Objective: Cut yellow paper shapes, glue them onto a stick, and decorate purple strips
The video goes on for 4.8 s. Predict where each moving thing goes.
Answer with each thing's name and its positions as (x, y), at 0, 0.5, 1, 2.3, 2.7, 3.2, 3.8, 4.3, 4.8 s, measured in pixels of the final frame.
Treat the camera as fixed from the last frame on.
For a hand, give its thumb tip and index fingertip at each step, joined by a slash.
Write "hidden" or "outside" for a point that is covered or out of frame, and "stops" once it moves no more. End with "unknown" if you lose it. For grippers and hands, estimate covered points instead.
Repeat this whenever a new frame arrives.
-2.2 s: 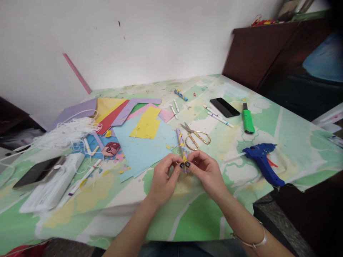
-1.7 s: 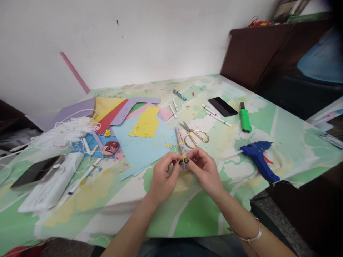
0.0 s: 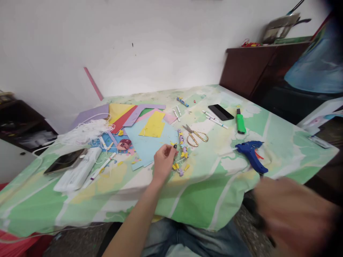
purple paper stick with yellow decorations: (182, 148) (180, 150) (174, 124) (168, 127) (167, 130) stops
left hand: (176, 147)/(175, 152) (189, 141)/(181, 143) (175, 119)/(175, 123) (168, 126)/(167, 123) (170, 131)/(169, 130) stops

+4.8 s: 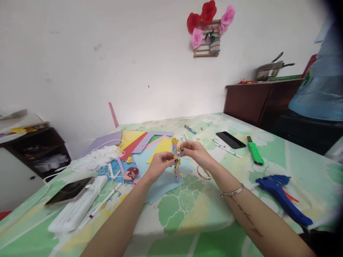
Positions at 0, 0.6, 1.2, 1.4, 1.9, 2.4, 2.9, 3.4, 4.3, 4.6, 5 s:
purple paper stick with yellow decorations: (176, 161) (176, 161) (175, 160) (175, 160) (175, 159) (173, 157) (173, 157) (172, 157) (165, 153) (161, 152) (162, 152)
left hand: (180, 161)/(179, 159) (180, 161)/(178, 160) (179, 162)/(177, 159) (179, 162)/(176, 159) (178, 161)/(176, 158) (176, 159)/(174, 157) (176, 159)/(174, 157) (173, 158)/(172, 156) (167, 153)/(165, 152) (163, 151)/(161, 150) (164, 153)/(160, 149)
right hand: (182, 150)/(180, 149) (185, 151)/(186, 149) (183, 153)/(181, 147) (182, 152)/(181, 146) (182, 153)/(181, 147) (181, 151)/(179, 148) (178, 151)/(177, 152) (181, 151)/(181, 150) (190, 144)/(192, 145) (207, 137)/(210, 138) (210, 135)/(210, 138)

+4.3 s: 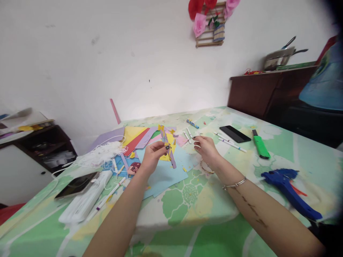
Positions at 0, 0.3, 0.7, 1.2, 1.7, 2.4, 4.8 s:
purple paper stick with yellow decorations: (168, 147) (164, 146) (164, 146) (168, 146) (170, 147) (167, 147) (179, 119)
blue hot glue gun: (284, 184) (284, 184) (284, 184) (284, 184) (284, 184) (284, 184) (293, 165)
left hand: (169, 148)/(168, 146) (165, 146)/(163, 145) (167, 147)/(162, 144) (170, 149)/(166, 142) (173, 151)/(168, 144) (170, 150)/(165, 146) (178, 115)/(177, 115)
right hand: (193, 138)/(195, 139) (211, 131)/(213, 131) (214, 129)/(213, 131) (180, 158)/(174, 152) (174, 155)/(174, 153) (179, 149)/(181, 151) (294, 169)/(298, 167)

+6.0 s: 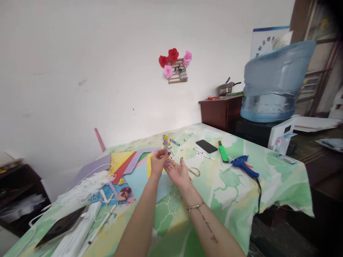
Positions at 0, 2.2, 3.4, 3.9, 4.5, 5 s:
small yellow paper sheet: (151, 166) (151, 166) (151, 166) (151, 166) (155, 163) (145, 151)
left hand: (169, 153)/(166, 151) (173, 153)/(169, 151) (166, 202)/(168, 181) (152, 177)/(152, 171) (157, 160)/(156, 158) (145, 154)/(144, 152)
right hand: (180, 157)/(168, 157) (188, 197)/(184, 204) (161, 233)/(152, 233) (187, 172)/(189, 170) (193, 172)/(197, 172) (193, 172)/(197, 171)

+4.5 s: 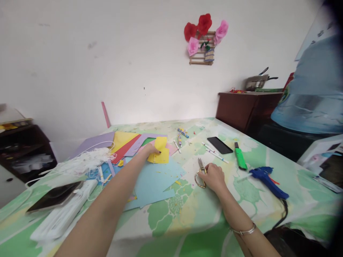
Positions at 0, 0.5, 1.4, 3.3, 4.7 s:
gold-handled scissors: (203, 172) (203, 172) (203, 171) (208, 168) (211, 170)
small yellow paper sheet: (159, 151) (152, 136) (153, 151) (126, 141) (122, 144)
large light blue paper sheet: (155, 176) (155, 176) (155, 176) (142, 142) (142, 142)
light purple paper rectangle: hidden hidden hidden (164, 157) (163, 141)
left hand: (162, 148)/(161, 146) (151, 140)/(150, 137) (153, 148)/(153, 146) (126, 135)/(121, 131) (152, 149)/(157, 147)
right hand: (202, 172)/(206, 172) (202, 172)/(206, 171) (203, 172)/(206, 172) (209, 171)/(210, 166) (229, 219)/(215, 209)

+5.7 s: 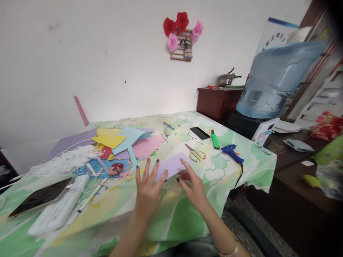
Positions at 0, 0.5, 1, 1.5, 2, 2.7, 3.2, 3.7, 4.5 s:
light purple paper rectangle: (171, 166) (181, 180) (178, 177) (177, 180) (177, 180) (177, 180) (177, 180) (180, 177) (170, 173)
left hand: (158, 180)/(170, 172) (164, 214)/(170, 226) (156, 195)/(160, 195) (167, 195)/(164, 197) (170, 202)/(167, 206) (174, 202)/(170, 206) (177, 198)/(175, 203) (174, 191)/(178, 189) (163, 182)/(166, 184)
right hand: (182, 180)/(180, 162) (184, 189)/(177, 176) (182, 189)/(175, 169) (170, 202)/(168, 201) (175, 204)/(172, 209) (178, 200)/(175, 209) (186, 198)/(185, 207) (199, 182)/(197, 178) (180, 176)/(175, 179)

